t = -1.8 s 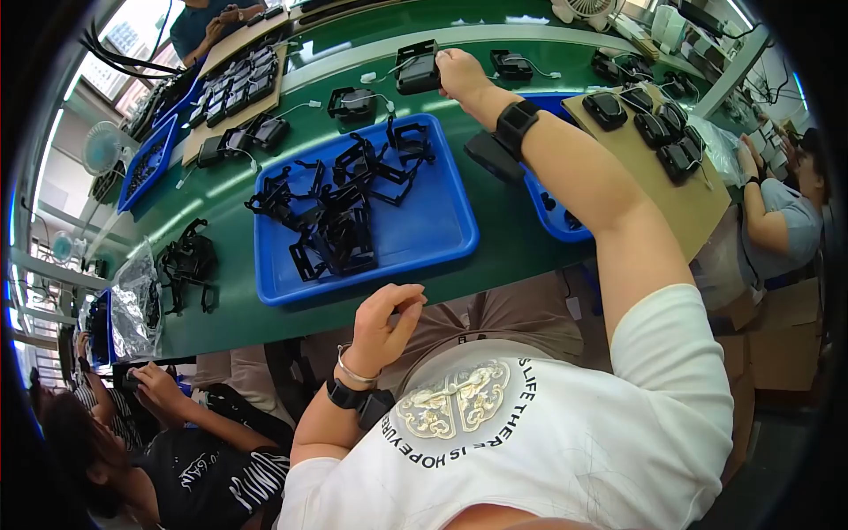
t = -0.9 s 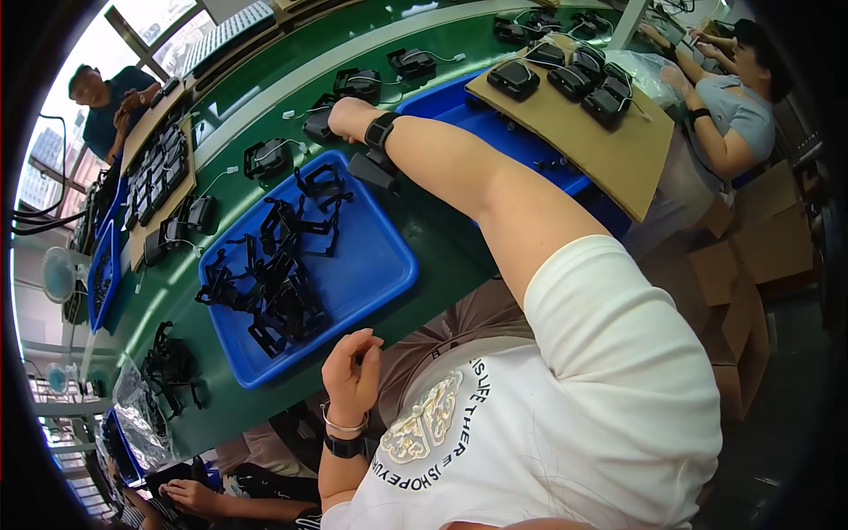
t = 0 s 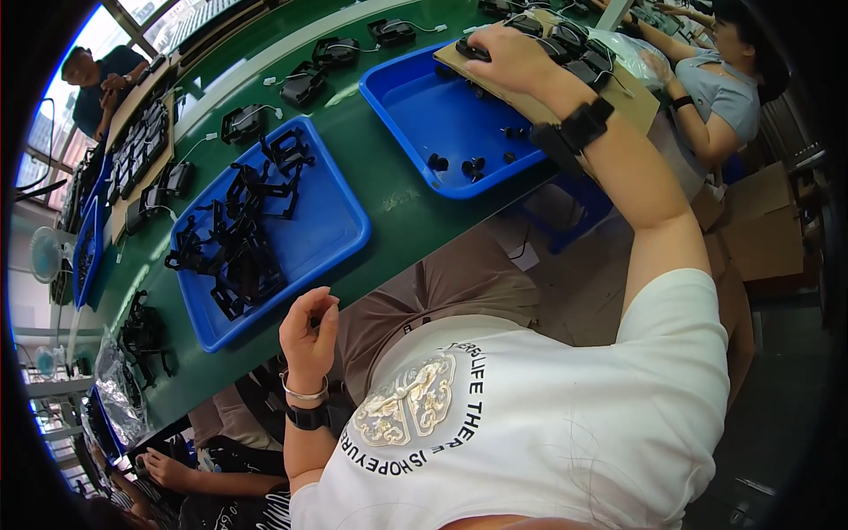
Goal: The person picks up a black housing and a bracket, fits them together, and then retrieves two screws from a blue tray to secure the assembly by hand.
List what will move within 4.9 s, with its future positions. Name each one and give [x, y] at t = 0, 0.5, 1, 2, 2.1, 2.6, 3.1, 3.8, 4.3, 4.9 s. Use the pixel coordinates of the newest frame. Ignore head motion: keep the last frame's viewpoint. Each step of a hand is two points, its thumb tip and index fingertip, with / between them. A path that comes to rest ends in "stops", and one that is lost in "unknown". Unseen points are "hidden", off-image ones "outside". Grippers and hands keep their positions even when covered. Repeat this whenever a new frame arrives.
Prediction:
black housing with white wire: [477, 48] [486, 43] [486, 43] [486, 43] [486, 43] [486, 43] [486, 43] [486, 43] [486, 43] [461, 37]
brown cardboard sheet: [570, 95] [570, 95] [570, 95] [568, 100] [568, 101] [566, 98] [566, 101] [571, 97] [548, 80] [548, 80]
handful of small black screws: [447, 74] [447, 74] [447, 74] [447, 74] [447, 74] [452, 100] [459, 132] [479, 132] stops
left hand: [331, 312]/[324, 292] [331, 309]/[325, 288] [334, 307]/[329, 289] [483, 134]/[494, 101] [490, 130]/[497, 94] [475, 114]/[482, 89] [453, 145]/[465, 129] [462, 169]/[469, 138] [501, 233]/[521, 177] [452, 324]/[460, 283]
right hand: [469, 66]/[475, 47] [475, 141]/[485, 128] [443, 141]/[444, 136] [622, 140]/[609, 129] [624, 141]/[611, 130] [622, 143]/[610, 132] [620, 144]/[608, 132] [610, 139]/[599, 128] [615, 156]/[609, 163] [451, 52]/[469, 26]

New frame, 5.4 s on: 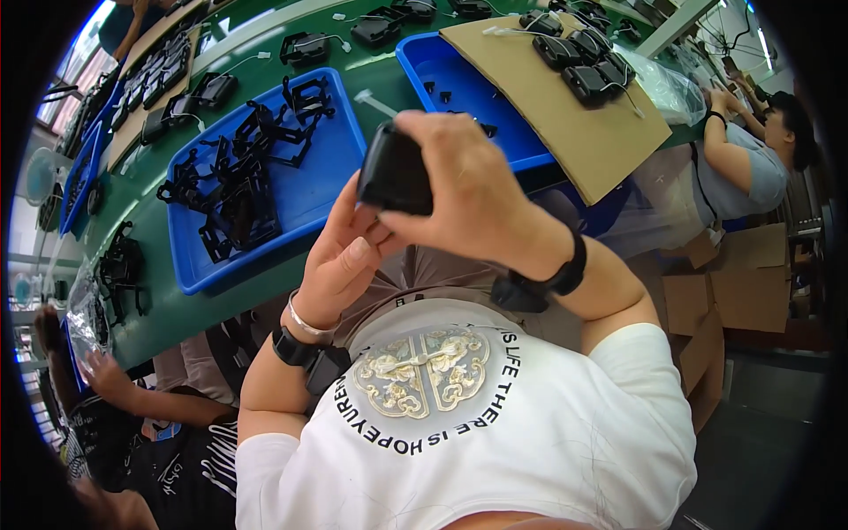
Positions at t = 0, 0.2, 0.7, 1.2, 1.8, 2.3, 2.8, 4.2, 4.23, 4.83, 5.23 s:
black housing with white wire: [398, 170] [360, 225] [303, 292] [300, 292] [300, 261] [324, 262] [306, 239] [325, 269] [325, 270] [346, 273] [349, 280]
black U-shaped bracket: hidden hidden [277, 122] [305, 104] [344, 236] [369, 249] [350, 243] [343, 304] [343, 305] [366, 312] [369, 315]
left hand: [372, 234]/[377, 178] [352, 233]/[355, 187] [267, 304]/[297, 262] [277, 304]/[290, 258] [291, 267]/[283, 242] [308, 269]/[310, 240] [291, 261]/[300, 230] [304, 272]/[313, 246] [304, 272]/[313, 245] [332, 271]/[339, 246] [340, 277]/[341, 254]
right hand: [393, 206]/[400, 117] [359, 252]/[355, 178] [280, 117]/[280, 106] [303, 98]/[310, 98] [353, 230]/[344, 219] [366, 256]/[362, 251] [345, 249]/[335, 235] [477, 86]/[471, 82] [475, 85]/[467, 80] [382, 276]/[374, 254] [386, 279]/[378, 261]

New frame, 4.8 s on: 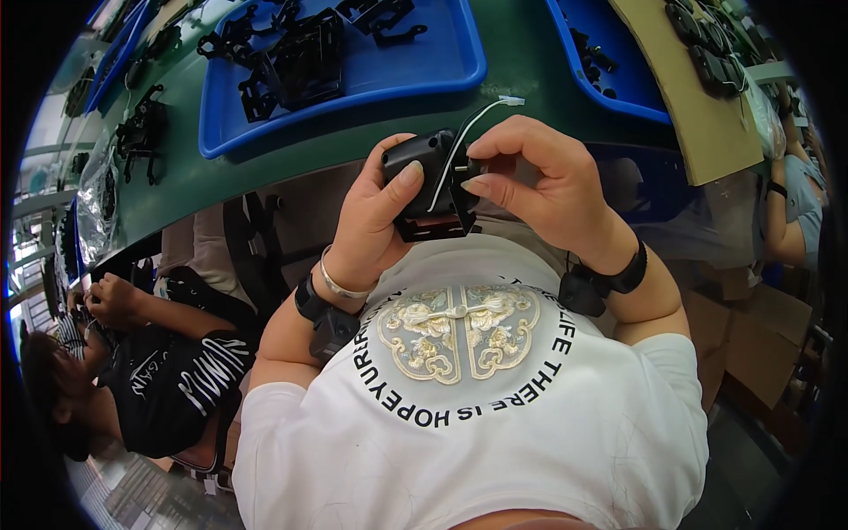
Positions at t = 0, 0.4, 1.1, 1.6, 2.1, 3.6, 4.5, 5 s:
black housing with white wire: [424, 172] [422, 183] [447, 201] [464, 221] [448, 214] [429, 187] stops
black U-shaped bracket: [436, 227] [436, 232] [448, 244] [457, 263] [444, 259] [441, 236] stops
black thumb screw: [469, 168] [468, 180] [478, 189] [481, 212] [481, 212] [476, 179] [471, 182] [466, 181]
left hand: [411, 163]/[421, 139] [416, 175]/[419, 150] [426, 182]/[462, 170] [454, 205]/[473, 187] [433, 194]/[459, 179] [425, 178]/[422, 158] [424, 182]/[420, 159] [438, 196]/[416, 157]
right hand: [479, 186]/[479, 155] [475, 192]/[475, 168] [485, 201]/[486, 176] [454, 173]/[456, 160] [493, 218]/[490, 190] [474, 177]/[481, 177] [472, 180]/[476, 175] [461, 177]/[478, 192]

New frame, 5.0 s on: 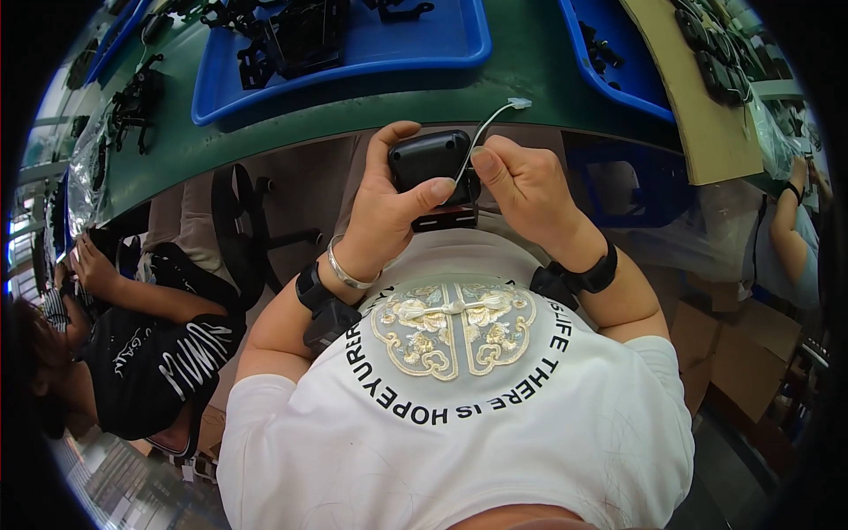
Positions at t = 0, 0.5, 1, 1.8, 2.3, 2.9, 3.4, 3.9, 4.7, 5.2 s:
black housing with white wire: [432, 167] [436, 168] [434, 174] [435, 170] [432, 164] [405, 141] [392, 137] [382, 131] [362, 134] [368, 128]
black U-shaped bracket: [445, 219] [449, 220] [444, 225] [448, 222] [448, 219] [433, 194] [424, 179] [416, 170] [395, 178] [402, 164]
black thumb screw: [477, 162] [483, 164] [479, 171] [481, 166] [475, 156] [456, 131] [432, 117] [420, 110] [399, 111] [405, 106]
left hand: [447, 175]/[425, 134] [451, 177]/[429, 138] [439, 174]/[430, 139] [438, 167]/[427, 139] [437, 165]/[419, 129] [409, 146]/[385, 112] [381, 135]/[358, 112] [374, 133]/[347, 110] [358, 137]/[329, 116] [360, 133]/[333, 112]
right hand: [473, 156]/[487, 175] [481, 152]/[482, 165] [475, 180]/[488, 174] [479, 175]/[485, 167] [476, 158]/[482, 155] [498, 214]/[473, 137] [482, 163]/[453, 105] [462, 151]/[426, 105] [459, 172]/[413, 125] [451, 159]/[413, 119]

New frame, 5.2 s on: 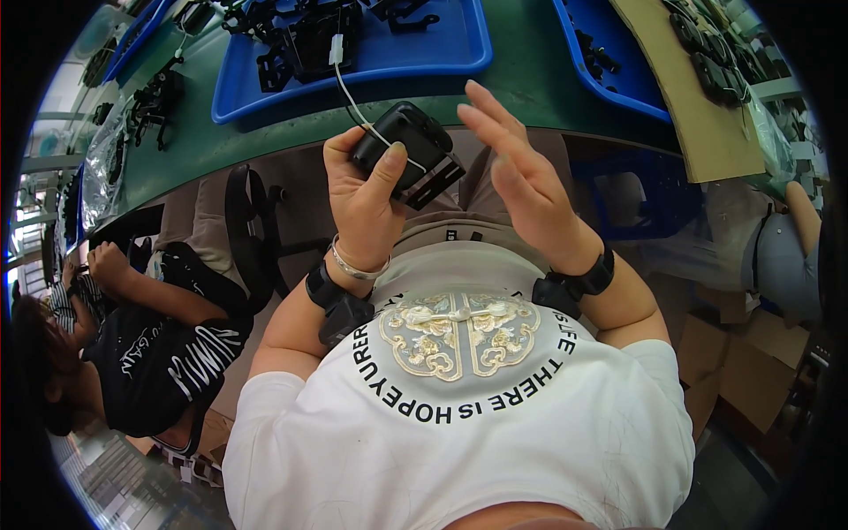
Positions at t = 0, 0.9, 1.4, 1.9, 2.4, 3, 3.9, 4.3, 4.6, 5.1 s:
black housing with white wire: [401, 147] [412, 157] [414, 155] [422, 162] [429, 169] [451, 184] [455, 188] [449, 189] [456, 190] [463, 221]
black U-shaped bracket: [433, 184] [442, 194] [443, 197] [450, 199] [454, 208] [461, 233] [466, 238] [463, 238] [470, 238] [491, 252]
black thumb screw: [437, 129] [451, 140] [455, 140] [460, 146] [467, 153] hidden hidden hidden hidden hidden
left hand: [395, 152]/[367, 129] [408, 161]/[378, 136] [414, 160]/[384, 134] [421, 168]/[389, 140] [429, 171]/[400, 145] [456, 180]/[439, 154] [455, 193]/[435, 162] [451, 196]/[431, 164] [459, 198]/[442, 159] [457, 221]/[464, 181]
right hand: [483, 182]/[446, 142] [492, 188]/[469, 129] [483, 199]/[462, 143] [499, 198]/[475, 143] [505, 188]/[480, 142] [493, 183]/[479, 152] [490, 188]/[478, 156] [485, 190]/[477, 160] [489, 186]/[480, 161] [587, 81]/[588, 64]

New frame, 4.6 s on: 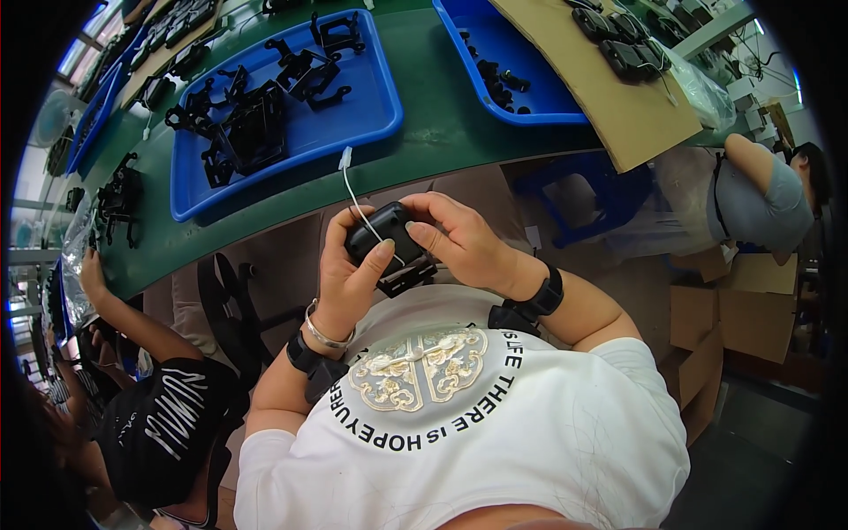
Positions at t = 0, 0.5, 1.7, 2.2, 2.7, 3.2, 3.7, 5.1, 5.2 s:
black housing with white wire: [386, 238] [397, 264] [384, 239] [380, 241] [384, 235] [389, 241] [393, 247] [382, 239] [381, 237]
black U-shaped bracket: [408, 278] [429, 286] [404, 219] [384, 202] [378, 194] [377, 206] [374, 216] [365, 215] [364, 213]
black thumb screw: hidden hidden [458, 220] [438, 243] [424, 231] [422, 238] [425, 234] [420, 225] [418, 222]
left hand: [388, 245]/[368, 213] [390, 266]/[392, 229] [357, 232]/[369, 206] [389, 254]/[386, 221] [390, 237]/[372, 203] [397, 242]/[380, 213] [398, 249]/[383, 221] [392, 244]/[373, 219] [391, 244]/[372, 219]
right hand: [413, 228]/[402, 207] [481, 103]/[482, 86] [462, 229]/[452, 214] [445, 255]/[433, 234] [433, 240]/[428, 223] [428, 245]/[426, 229] [428, 242]/[430, 226] [420, 226]/[424, 218] [420, 225]/[425, 219]

